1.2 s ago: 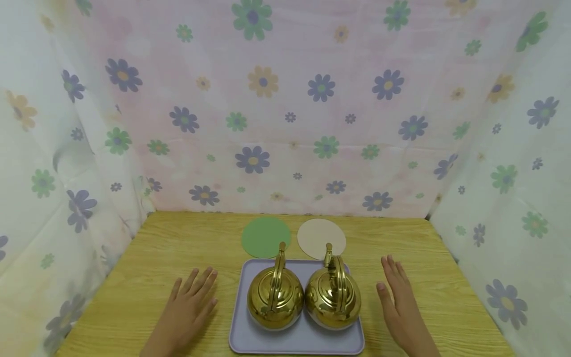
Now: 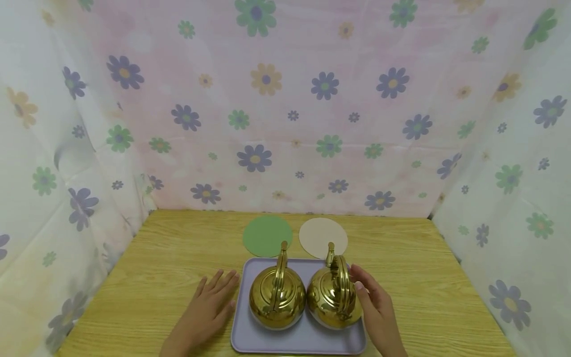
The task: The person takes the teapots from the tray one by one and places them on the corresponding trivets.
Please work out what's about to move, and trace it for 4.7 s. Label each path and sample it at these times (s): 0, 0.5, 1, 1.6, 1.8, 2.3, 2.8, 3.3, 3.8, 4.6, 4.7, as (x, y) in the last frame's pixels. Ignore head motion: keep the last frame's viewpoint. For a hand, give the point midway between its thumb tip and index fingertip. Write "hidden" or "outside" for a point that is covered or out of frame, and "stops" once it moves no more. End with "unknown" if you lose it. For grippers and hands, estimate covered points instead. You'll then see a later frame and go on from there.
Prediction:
gold metal teapot: (335, 297) (335, 297) (335, 297) (334, 296) (333, 296) (333, 296) (334, 297) (334, 295) (336, 287) (335, 274) (335, 272)
right hand: (348, 273) (343, 271) (340, 270) (336, 273) (335, 274) (335, 275) (335, 275) (334, 273) (336, 267) (334, 255) (334, 254)

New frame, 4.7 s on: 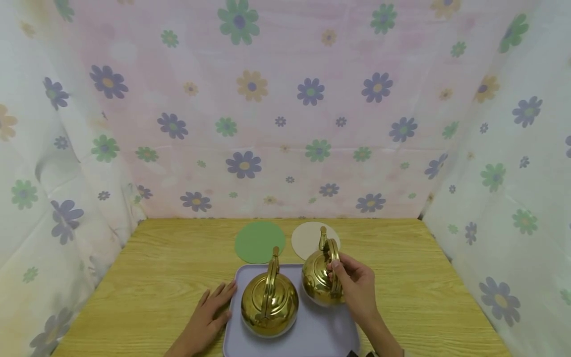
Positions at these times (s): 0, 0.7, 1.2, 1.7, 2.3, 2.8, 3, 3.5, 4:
gold metal teapot: (327, 276) (326, 267) (325, 266) (322, 264) (319, 261) (318, 258) stops
right hand: (325, 258) (327, 249) (326, 248) (323, 246) (321, 242) (319, 239) (319, 237) stops

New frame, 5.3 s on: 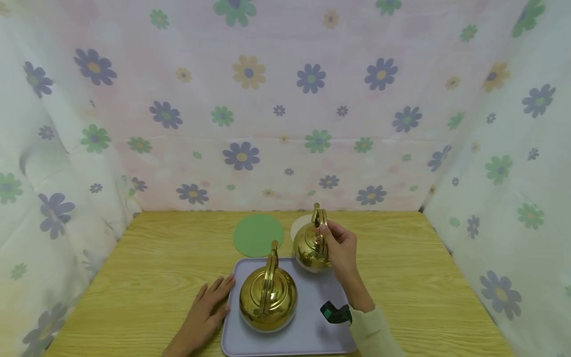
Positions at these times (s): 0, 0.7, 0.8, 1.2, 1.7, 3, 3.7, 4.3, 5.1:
gold metal teapot: (315, 246) (315, 244) (315, 243) (315, 241) (315, 237) (312, 229) stops
right hand: (315, 223) (315, 219) (315, 219) (315, 217) (315, 214) (313, 205) stops

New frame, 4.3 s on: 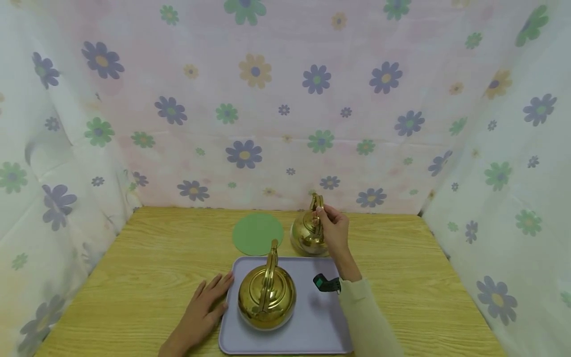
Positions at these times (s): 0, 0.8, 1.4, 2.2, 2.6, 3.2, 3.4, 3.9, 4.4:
right hand: (312, 207) (311, 207) (312, 206) (331, 219) (313, 232) (285, 253) (279, 258) (273, 262) (261, 266)

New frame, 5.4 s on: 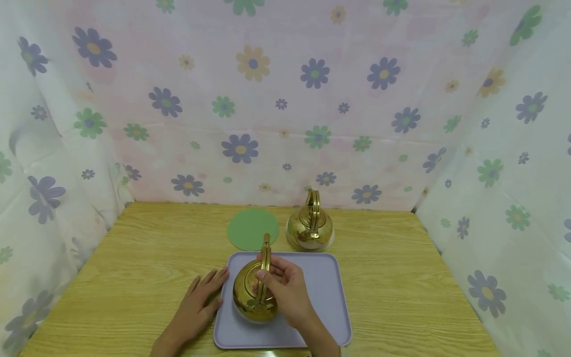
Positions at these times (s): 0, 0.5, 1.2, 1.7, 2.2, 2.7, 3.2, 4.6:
gold metal teapot: (260, 290) (261, 287) (260, 283) (259, 281) (259, 278) (257, 275) (255, 268) (252, 255)
right hand: (251, 265) (253, 263) (253, 257) (253, 255) (252, 252) (252, 250) (250, 243) (246, 233)

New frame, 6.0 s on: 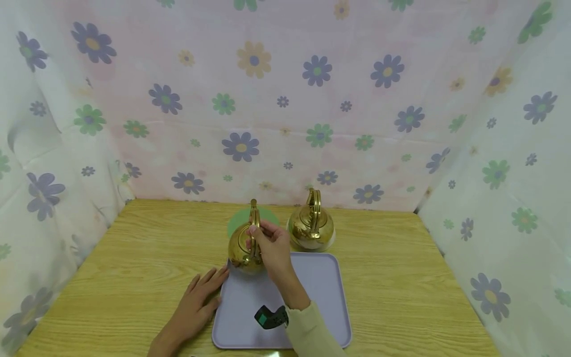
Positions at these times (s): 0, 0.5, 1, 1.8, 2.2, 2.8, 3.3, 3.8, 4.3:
gold metal teapot: (250, 248) (249, 245) (250, 243) (249, 237) (249, 235) (249, 232) (249, 228) stops
right hand: (244, 223) (243, 219) (243, 214) (243, 209) (243, 207) (244, 204) (243, 200) stops

